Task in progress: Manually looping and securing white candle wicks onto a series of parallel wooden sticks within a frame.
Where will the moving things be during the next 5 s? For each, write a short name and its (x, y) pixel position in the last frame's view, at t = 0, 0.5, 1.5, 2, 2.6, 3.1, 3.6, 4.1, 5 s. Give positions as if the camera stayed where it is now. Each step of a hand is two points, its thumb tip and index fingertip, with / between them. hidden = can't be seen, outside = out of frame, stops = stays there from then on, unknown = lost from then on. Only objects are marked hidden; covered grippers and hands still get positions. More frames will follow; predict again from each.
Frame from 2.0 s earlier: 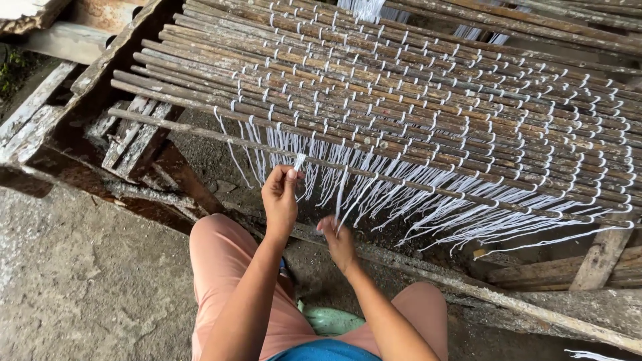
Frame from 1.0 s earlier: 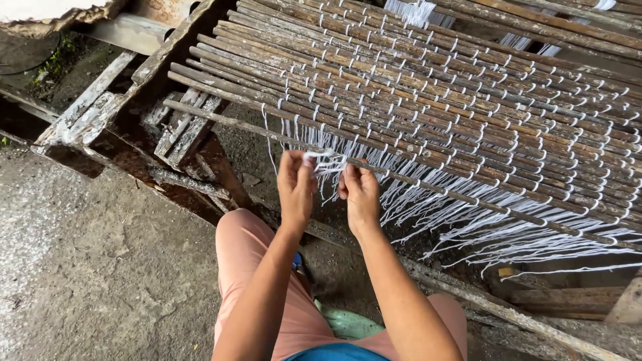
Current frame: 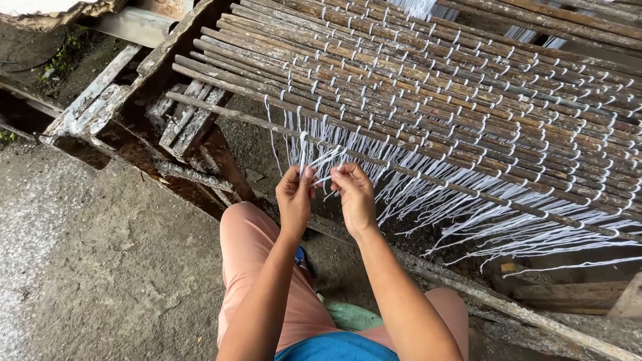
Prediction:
small bunch of white wicks: (303, 165) (296, 161) (273, 149) (274, 148) (274, 145) (270, 148) (271, 147) (264, 146) hidden
left hand: (309, 169)/(316, 175) (297, 167)/(307, 173) (277, 151)/(288, 157) (275, 154)/(289, 160) (266, 159)/(275, 158) (266, 153)/(277, 157) (264, 158)/(270, 158) (251, 156)/(255, 153) (232, 133)/(230, 117)
right hand: (335, 171)/(337, 171) (314, 155)/(315, 150) (359, 151)/(330, 167) (313, 255)/(320, 252) (271, 156)/(270, 150) (307, 180)/(297, 179) (305, 269)/(310, 270) (273, 163)/(265, 164) (350, 256)/(339, 243)

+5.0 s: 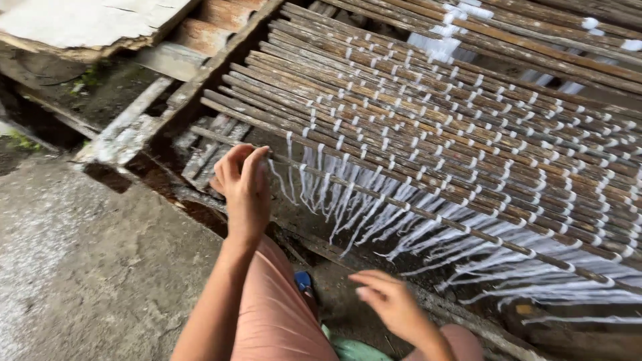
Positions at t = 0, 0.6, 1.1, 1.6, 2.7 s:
wooden stick with spaced wicks: (438, 220) (420, 211) (400, 191) (446, 201) (449, 204)
left hand: (257, 163)/(257, 149) (231, 154)/(239, 142) unknown
right hand: (365, 290)/(354, 275) outside outside outside outside

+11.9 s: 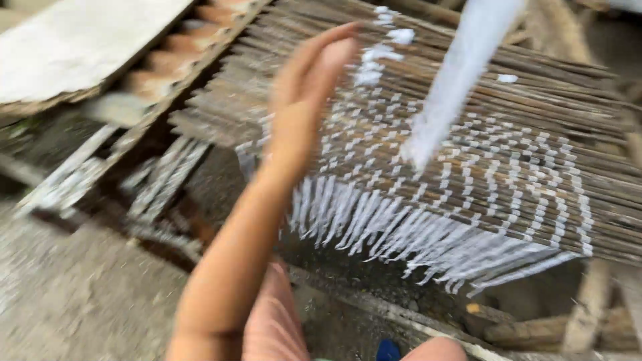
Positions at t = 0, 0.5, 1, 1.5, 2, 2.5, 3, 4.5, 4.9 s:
long thin wooden stick: hidden (385, 215) (385, 216) (428, 224) (431, 225) (396, 216) stops
thick bundle of white wicks: hidden (312, 258) (325, 248) (330, 238) (387, 260) (367, 229) (368, 225) (357, 237) (355, 238)
left hand: (347, 52)/(357, 31) (313, 196)/(331, 202) (329, 197)/(339, 203) (325, 193)/(341, 194) (393, 217)/(398, 244) (368, 222)/(373, 223) (372, 226)/(372, 226) (387, 243)/(381, 236) (383, 237)/(380, 235)

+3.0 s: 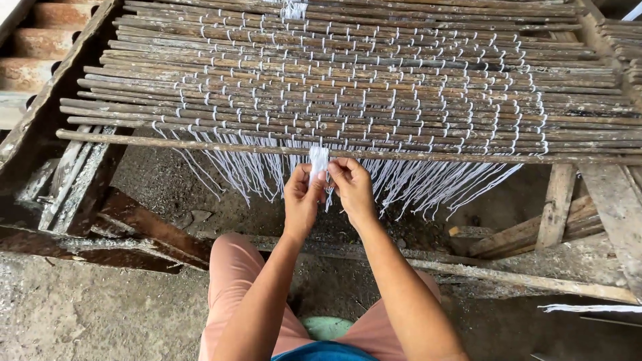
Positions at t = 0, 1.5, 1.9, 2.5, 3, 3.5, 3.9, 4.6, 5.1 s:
thick bundle of white wicks: (319, 174) (312, 190) (308, 191) (299, 185) (300, 182) (302, 181) (296, 180) (297, 185) (275, 178)
left hand: (322, 173)/(323, 174) (343, 188)/(336, 182) (336, 183)/(333, 182) (315, 176)/(317, 182) (311, 171)/(314, 179) (314, 176)/(320, 182) (299, 171)/(309, 177) (287, 178)/(288, 154) (267, 148)/(286, 172)
right hand: (330, 164)/(328, 165) (321, 186)/(327, 188) (333, 180)/(335, 178) (338, 188)/(337, 180) (370, 179)/(358, 184) (328, 218)/(323, 212) (348, 173)/(335, 175) (332, 173)/(320, 174) (357, 164)/(348, 173)

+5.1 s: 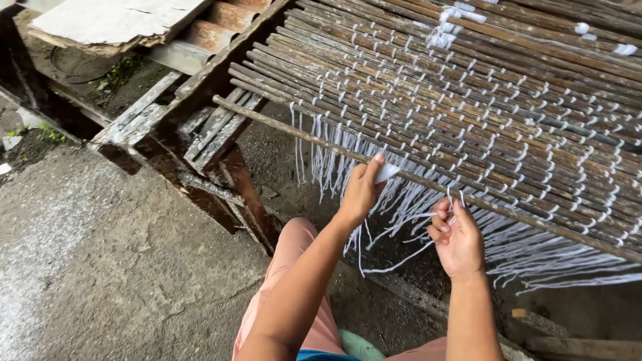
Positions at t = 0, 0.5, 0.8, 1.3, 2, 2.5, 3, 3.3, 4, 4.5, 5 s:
thick bundle of white wicks: (376, 186) (360, 198) (366, 190) (364, 186) (368, 191) (374, 184) (370, 187) (372, 187) (369, 189) stops
left hand: (381, 156)/(387, 184) (370, 149)/(372, 163) (371, 148)/(367, 161) (369, 147)/(361, 167) (376, 150)/(370, 170) (384, 185)/(380, 169) (371, 183)/(376, 185) (372, 179)/(378, 183) (372, 179)/(376, 182) (374, 174)/(379, 177) (377, 176)/(381, 180)
right hand: (458, 201)/(445, 207) (498, 218)/(482, 221) (577, 249)/(563, 252) outside (574, 285)/(542, 290) (429, 303)/(429, 307) (383, 178)/(383, 171) (394, 182)/(391, 181) (400, 179)/(400, 174) (403, 177)/(402, 175) (391, 177)/(389, 173)

